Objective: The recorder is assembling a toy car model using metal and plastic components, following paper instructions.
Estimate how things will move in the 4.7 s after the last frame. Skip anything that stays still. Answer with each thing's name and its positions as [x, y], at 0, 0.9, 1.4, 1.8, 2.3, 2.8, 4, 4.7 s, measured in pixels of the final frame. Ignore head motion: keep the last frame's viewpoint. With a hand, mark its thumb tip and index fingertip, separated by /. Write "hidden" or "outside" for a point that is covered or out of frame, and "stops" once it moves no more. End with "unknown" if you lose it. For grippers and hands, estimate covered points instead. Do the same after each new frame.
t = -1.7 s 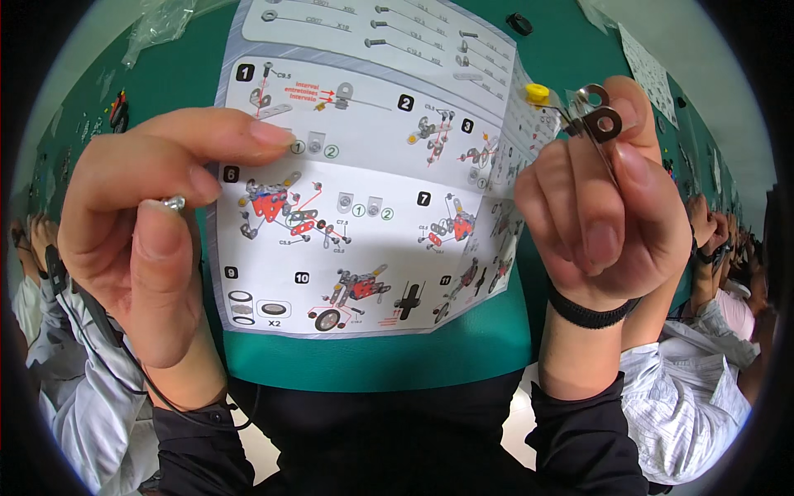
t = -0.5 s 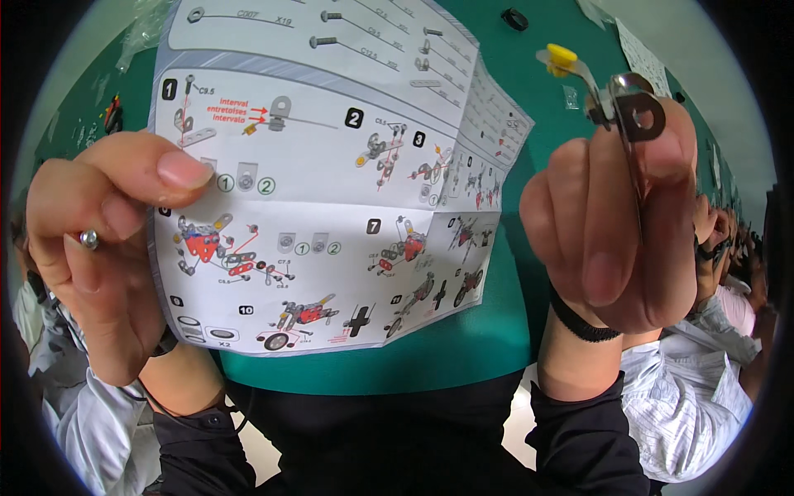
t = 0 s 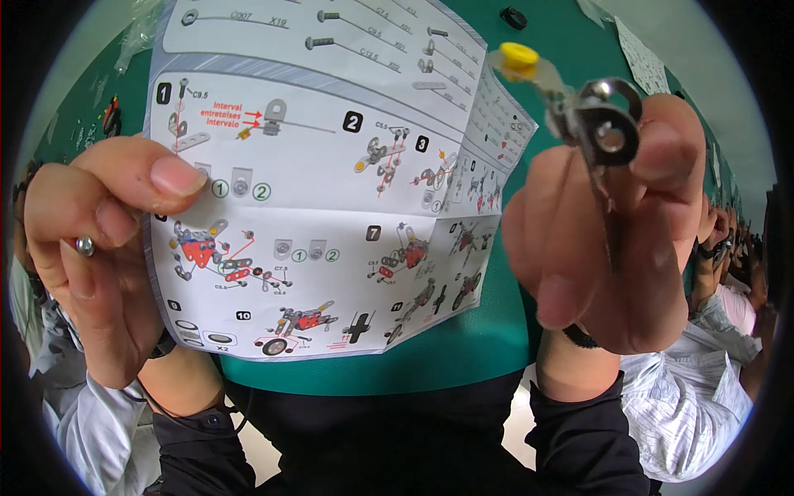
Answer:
paper instruction sheet: [354, 192] [352, 194] [349, 194] [345, 197] [366, 188] [332, 175] [386, 143] [334, 163]
metal strip and bracket assembly: [593, 124] [574, 82] [596, 20] [533, 20] [605, 20] [627, 14] [608, 5] [596, 1]
small silver screw: [84, 246] [82, 252] [72, 257] [71, 258] [92, 252] [119, 263] [142, 151] [138, 166]
small yellow plastic peg: [517, 58] [501, 19] [518, 2] outside outside outside outside outside
left hand: [89, 274]/[97, 240] [90, 295]/[99, 243] [70, 283]/[91, 245] [68, 283]/[92, 246] [89, 278]/[106, 246] [102, 286]/[124, 252] [117, 153]/[148, 151] [106, 192]/[140, 175]
right hand: [674, 253]/[636, 152] [649, 183]/[627, 121] [608, 99]/[583, 43] [541, 76]/[514, 58] [598, 80]/[578, 53] [619, 75]/[599, 46] [618, 101]/[656, 61] [607, 103]/[631, 58]

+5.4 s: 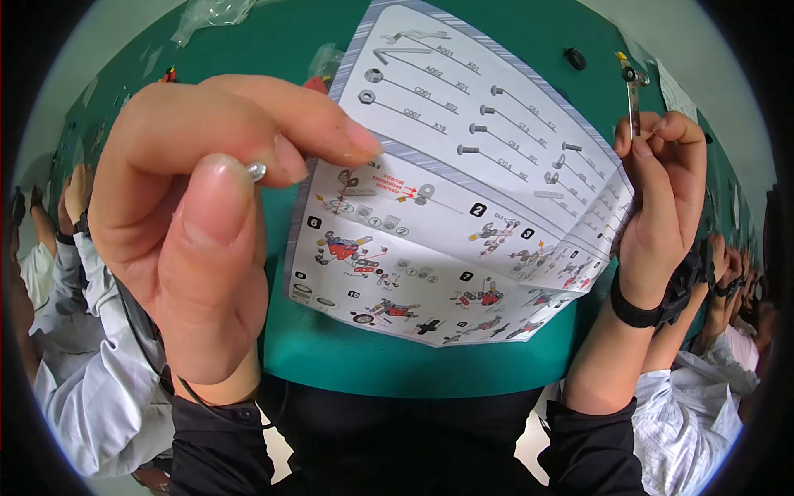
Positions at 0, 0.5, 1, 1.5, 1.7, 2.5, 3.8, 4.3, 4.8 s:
paper instruction sheet: [465, 211] [471, 211] [476, 213] [470, 219] [483, 234] [508, 236] [555, 225] [546, 233] [522, 258]
metal strip and bracket assembly: [633, 82] [633, 84] [632, 86] [621, 81] [603, 88] [582, 113] [619, 122] [611, 124] [587, 124]
small silver screw: [256, 171] [248, 169] [252, 157] [201, 175] [196, 148] hidden hidden hidden hidden
small yellow plastic peg: [622, 57] [621, 59] [621, 61] [608, 56] [588, 66] [562, 100] [604, 109] [594, 111] [564, 107]
left hand: [196, 203]/[263, 165] [153, 239]/[245, 178] [165, 213]/[239, 164] [131, 255]/[214, 175] [134, 177]/[211, 129] [317, 108]/[316, 112] [372, 229]/[377, 224] [376, 183]/[384, 178] [417, 181]/[410, 177]
right hand: [639, 153]/[651, 124] [640, 153]/[654, 128] [640, 154]/[653, 129] [633, 149]/[645, 124] [619, 148]/[625, 121] [611, 152]/[613, 150] [645, 161]/[648, 159] [640, 166]/[644, 161] [622, 165]/[624, 165]

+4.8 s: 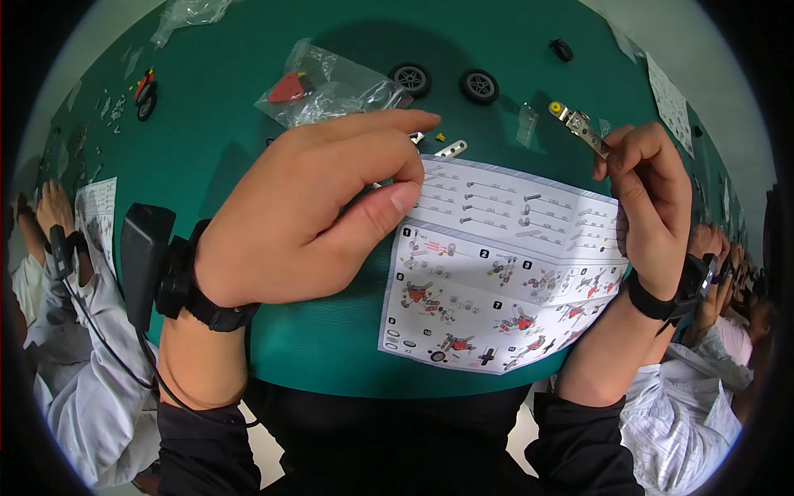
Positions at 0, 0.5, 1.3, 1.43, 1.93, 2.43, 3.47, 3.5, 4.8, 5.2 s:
paper instruction sheet: [509, 267] [495, 277] [475, 288] stops
metal strip and bracket assembly: [581, 126] [567, 126] [524, 126] [528, 108] [467, 128] [497, 124] [489, 184] [490, 186] [460, 197] [455, 205]
small yellow plastic peg: [556, 108] [542, 108] [489, 113] [498, 95] [443, 123] [459, 115] [437, 175] [440, 178] [443, 191] [448, 197]
left hand: [395, 196]/[388, 190] [398, 213]/[387, 214] [375, 241]/[371, 234] [371, 237]/[367, 229] [348, 184]/[349, 169] [391, 167]/[399, 153] [464, 200]/[449, 160] [468, 204]/[448, 162] [403, 195]/[422, 171] [402, 188]/[432, 169]
right hand: [616, 171]/[619, 172] [609, 170]/[612, 171] [576, 169]/[564, 169] [580, 157]/[561, 155] [516, 162]/[503, 156] [555, 171]/[561, 155] [552, 203]/[537, 176] [547, 209]/[529, 175] [459, 210]/[459, 180] [456, 216]/[452, 189]

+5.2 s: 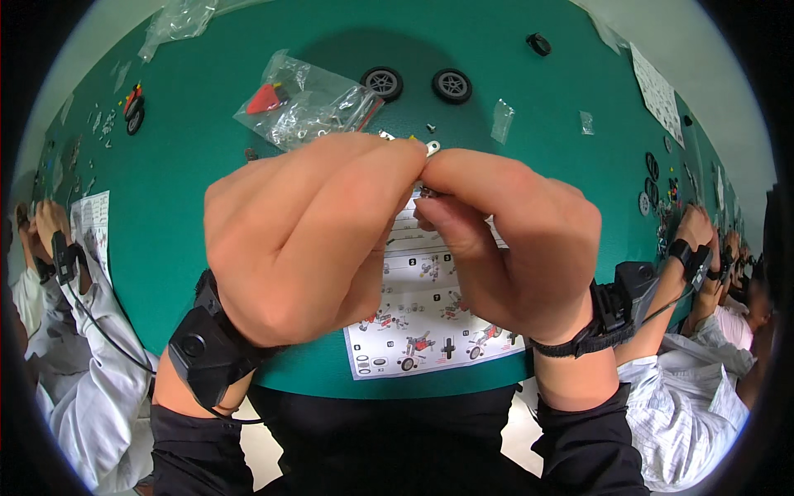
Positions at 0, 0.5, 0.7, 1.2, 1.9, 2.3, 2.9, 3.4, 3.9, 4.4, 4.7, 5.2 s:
metal strip and bracket assembly: [428, 192] [455, 187] [441, 192] hidden hidden hidden [473, 148] [463, 142] [443, 182] [441, 195] [438, 205] [447, 190]
small yellow plastic peg: [421, 184] [427, 191] [429, 194] [437, 228] [448, 239] [438, 229] hidden hidden hidden hidden hidden hidden
left hand: [375, 179]/[401, 156] [387, 189]/[413, 168] [393, 195]/[413, 173] [401, 221]/[414, 210] [386, 233]/[401, 225] [381, 219]/[393, 218] [354, 164]/[364, 151] [368, 135]/[385, 123] [424, 210]/[416, 141] [402, 206]/[410, 171] [393, 215]/[411, 187] [404, 221]/[396, 146]
right hand: [431, 205]/[424, 177] [456, 200]/[436, 167] [450, 207]/[431, 175] [441, 227]/[433, 206] [448, 236]/[437, 223] [444, 225]/[433, 218] [485, 151]/[462, 138] [486, 158]/[457, 133] [464, 193]/[464, 147] [455, 212]/[453, 154] [450, 221]/[429, 176] [452, 231]/[435, 224]

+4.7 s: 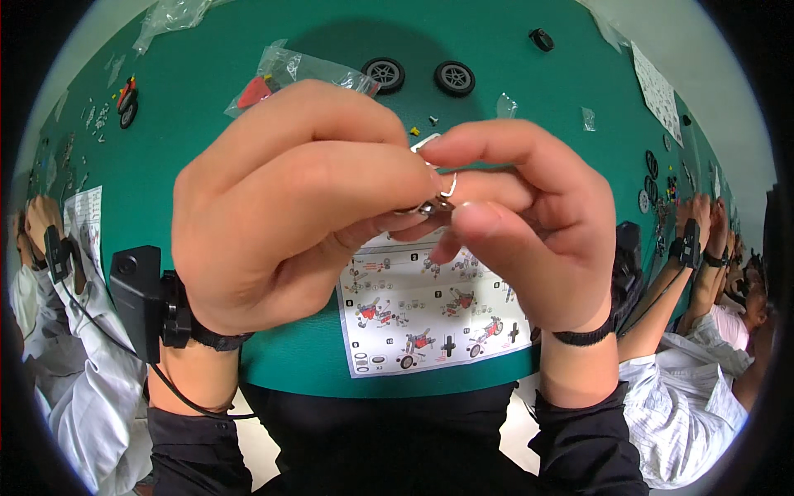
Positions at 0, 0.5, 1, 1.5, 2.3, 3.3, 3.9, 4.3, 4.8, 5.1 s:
metal strip and bracket assembly: [439, 201] [450, 185] [445, 191] [435, 181] [425, 227] [385, 301] [358, 317] [349, 318] [406, 292] [399, 309]
left hand: [389, 212]/[410, 182] [401, 219]/[393, 137] [389, 202]/[404, 171] [378, 191]/[392, 163] [376, 231]/[376, 211] [353, 311]/[354, 280] [317, 323]/[295, 311] [320, 315]/[285, 317] [360, 299]/[350, 267] [361, 319]/[350, 280]
right hand: [452, 219]/[428, 170] [456, 231]/[435, 222] [446, 230]/[414, 230] [463, 179]/[390, 215] [448, 229]/[377, 239] [406, 316]/[384, 290] [391, 324]/[380, 290] [382, 316]/[370, 281] [399, 309]/[396, 261] [407, 317]/[392, 269]

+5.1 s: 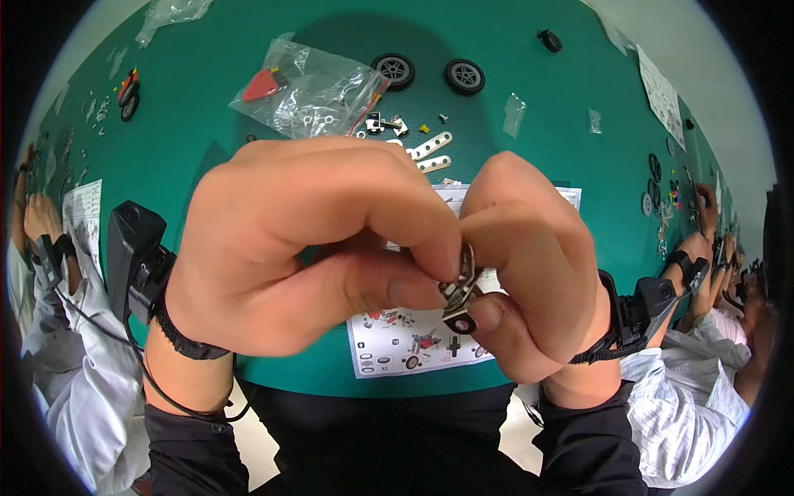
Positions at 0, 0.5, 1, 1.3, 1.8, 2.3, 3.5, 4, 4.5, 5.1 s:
metal strip and bracket assembly: [460, 295] [459, 306] [434, 296] [405, 299] [388, 314] [467, 281] [457, 284] [440, 286] [445, 238] [445, 191]
left hand: [422, 306]/[412, 264] [431, 296]/[404, 277] [406, 284]/[383, 278] [384, 301]/[354, 278] [358, 311]/[341, 302] [394, 283]/[404, 252] [411, 283]/[402, 261] [421, 275]/[398, 245] [442, 180]/[416, 210] [430, 143]/[425, 188]
right hand: [465, 304]/[448, 254] [458, 330]/[450, 265] [444, 303]/[439, 264] [429, 300]/[433, 273] [402, 325]/[413, 292] [478, 308]/[425, 286] [449, 316]/[448, 260] [435, 322]/[435, 265] [456, 253]/[449, 230] [451, 210]/[441, 196]

